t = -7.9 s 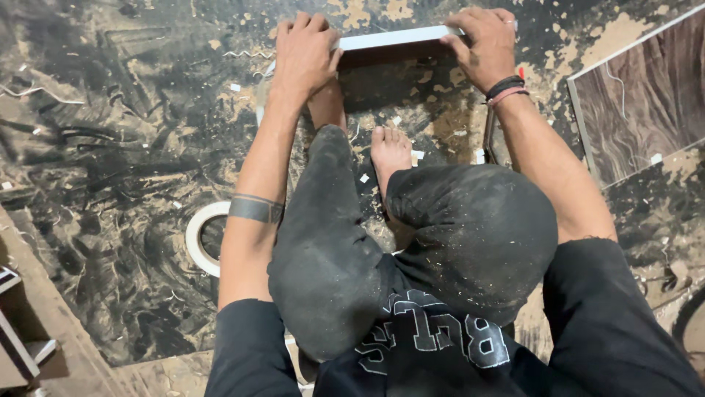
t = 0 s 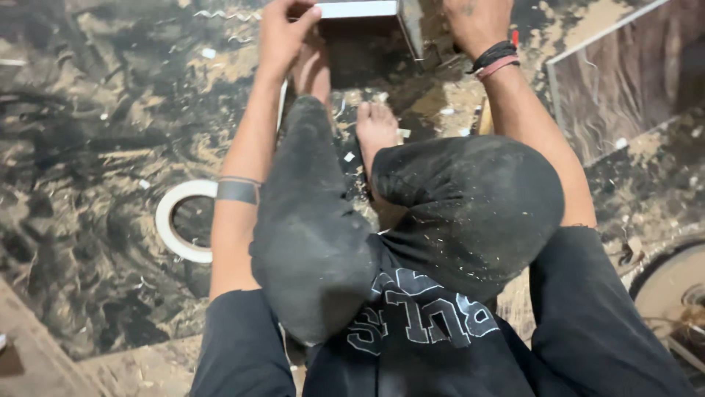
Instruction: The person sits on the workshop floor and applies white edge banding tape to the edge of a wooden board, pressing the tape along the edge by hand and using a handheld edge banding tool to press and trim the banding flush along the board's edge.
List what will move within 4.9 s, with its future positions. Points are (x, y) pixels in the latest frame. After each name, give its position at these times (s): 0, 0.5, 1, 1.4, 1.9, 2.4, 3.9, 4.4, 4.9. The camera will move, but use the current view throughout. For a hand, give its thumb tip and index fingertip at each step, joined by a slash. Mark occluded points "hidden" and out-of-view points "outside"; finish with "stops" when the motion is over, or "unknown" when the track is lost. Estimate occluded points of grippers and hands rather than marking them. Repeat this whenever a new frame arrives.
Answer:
small reddish-brown wooden board: (363, 22) (394, 19) (379, 23) (395, 21) (388, 17) (396, 14) (392, 30) (405, 31) (405, 34)
metal clothes iron with black handle: hidden hidden (424, 7) (335, 12) (338, 3) (353, 5) (520, 112) stops
white edge banding strip: (358, 9) (395, 5) (369, 9) (399, 9) (394, 7) (402, 4) (394, 20) (405, 27) (346, 29)
left hand: (325, 1)/outside outside outside outside/(294, 4) outside/(296, 4) (285, 3)/outside (315, 25)/(314, 13) (326, 29)/(326, 12) (407, 37)/outside

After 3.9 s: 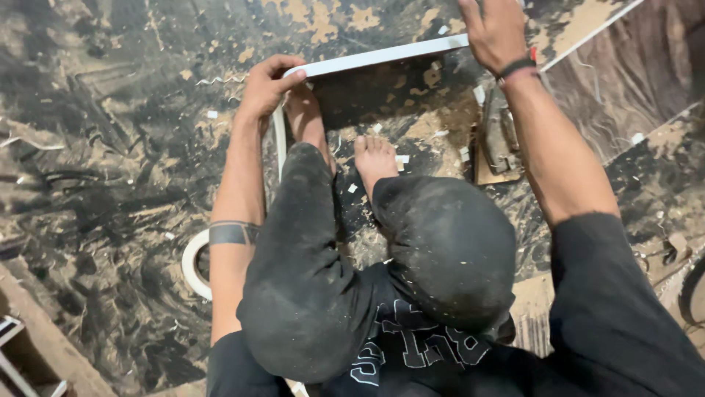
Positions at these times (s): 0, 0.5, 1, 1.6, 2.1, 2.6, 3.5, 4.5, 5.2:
small reddish-brown wooden board: (380, 64) (391, 65) (393, 66) (376, 68) (381, 70) (400, 60) (385, 61) (379, 48) (357, 39)
white edge banding strip: (380, 55) (390, 61) (336, 70) (368, 64) (381, 64) (409, 56) (408, 52) (350, 39) (355, 13)
left hand: (307, 72)/(305, 62) (317, 75)/(315, 60) (394, 69)/(410, 15) (346, 86)/(336, 45) (337, 82)/(333, 45) (340, 79)/(330, 51) (330, 74)/(330, 49) (324, 56)/(311, 14) (325, 34)/(314, 10)

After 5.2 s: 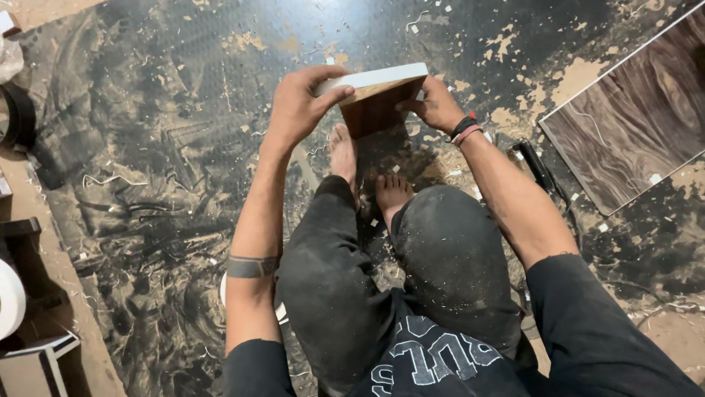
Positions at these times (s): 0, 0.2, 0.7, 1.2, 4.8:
small reddish-brown wooden board: (379, 99) (383, 100) (390, 101) (395, 103) (389, 108)
metal clothes iron with black handle: (527, 171) (527, 171) (527, 171) (523, 175) (410, 94)
white edge banding strip: (374, 77) (383, 85) (389, 88) (395, 85) (376, 70)
left hand: (351, 92)/(344, 77) (355, 103)/(347, 89) (354, 108)/(349, 94) (358, 99)/(352, 87) (384, 103)/(372, 75)
right hand: (399, 107)/(401, 85) (403, 107)/(407, 91) (422, 108)/(429, 80) (521, 149)/(527, 149) (437, 38)/(443, 48)

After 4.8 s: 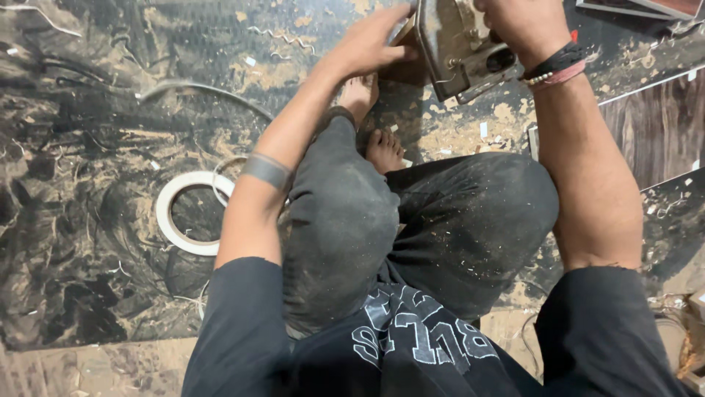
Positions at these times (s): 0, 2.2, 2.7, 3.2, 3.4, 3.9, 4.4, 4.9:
small reddish-brown wooden board: (410, 57) (390, 64) (386, 63) (386, 63) (382, 65) (381, 57) stops
metal clothes iron with black handle: (463, 46) hidden hidden hidden (425, 22) stops
left hand: (408, 49)/(406, 13) (395, 36)/(394, 31) (388, 41)/(385, 37) (389, 43)/(388, 35) (384, 42)/(386, 33) stops

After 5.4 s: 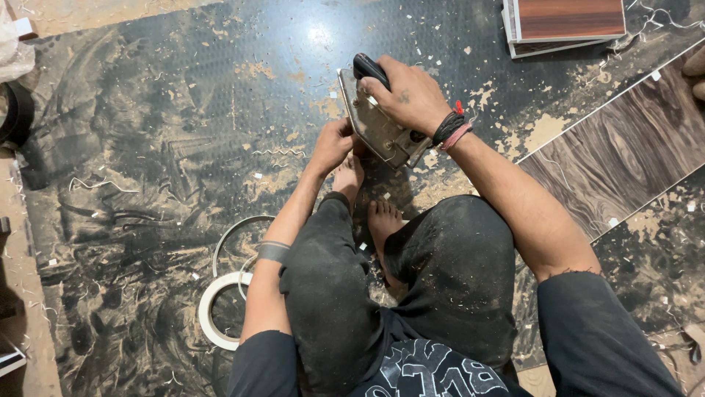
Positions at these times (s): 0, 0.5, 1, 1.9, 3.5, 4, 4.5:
small reddish-brown wooden board: (366, 147) (366, 148) (389, 134) (366, 147) (398, 130) (411, 120) (406, 132)
metal clothes iron with black handle: (379, 115) (381, 115) (433, 109) (381, 112) (487, 201) stops
white edge banding strip: hidden hidden (379, 118) hidden (388, 116) (412, 111) (393, 121)
left hand: (361, 132)/(361, 128) (360, 132)/(362, 126) (369, 134)/(370, 123) (358, 137)/(359, 127) (378, 133)/(374, 122) (379, 140)/(377, 127) (385, 137)/(377, 127)
right hand: (368, 79)/(383, 80) (370, 80)/(384, 79) (426, 67)/(441, 60) (369, 76)/(386, 72) (394, 95)/(400, 82) unknown

